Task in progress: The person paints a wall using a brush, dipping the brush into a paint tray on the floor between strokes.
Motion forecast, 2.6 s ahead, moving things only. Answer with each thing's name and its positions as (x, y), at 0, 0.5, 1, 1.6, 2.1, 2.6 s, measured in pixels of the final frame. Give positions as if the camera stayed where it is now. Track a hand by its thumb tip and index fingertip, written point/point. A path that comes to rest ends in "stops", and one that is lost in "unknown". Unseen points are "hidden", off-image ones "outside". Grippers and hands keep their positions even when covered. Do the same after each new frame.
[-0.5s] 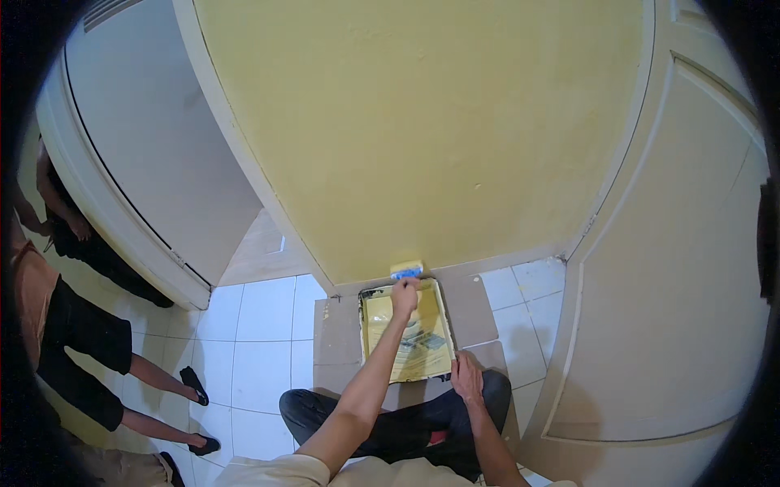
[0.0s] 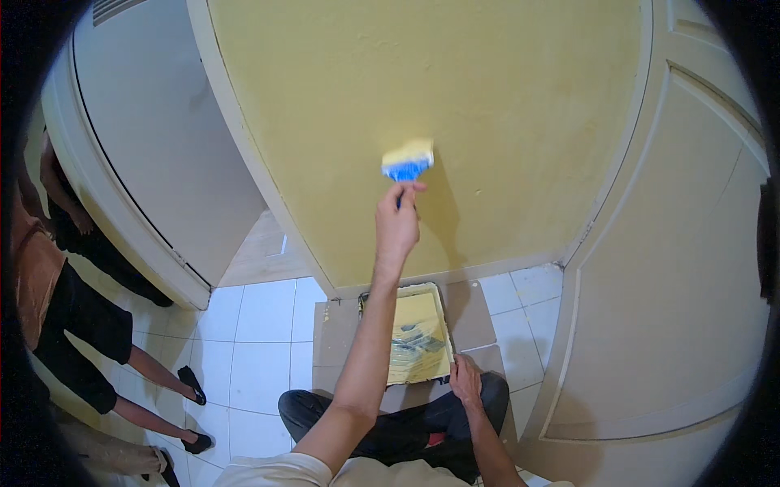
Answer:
paint brush with blue handle: (406, 172) (427, 192) (432, 249) (424, 274) (436, 186) (443, 219)
left hand: (409, 191)/(421, 193) (434, 215)/(443, 215) (437, 268)/(444, 268) (433, 280)/(441, 278) (432, 191)/(446, 191) (433, 248)/(435, 243)

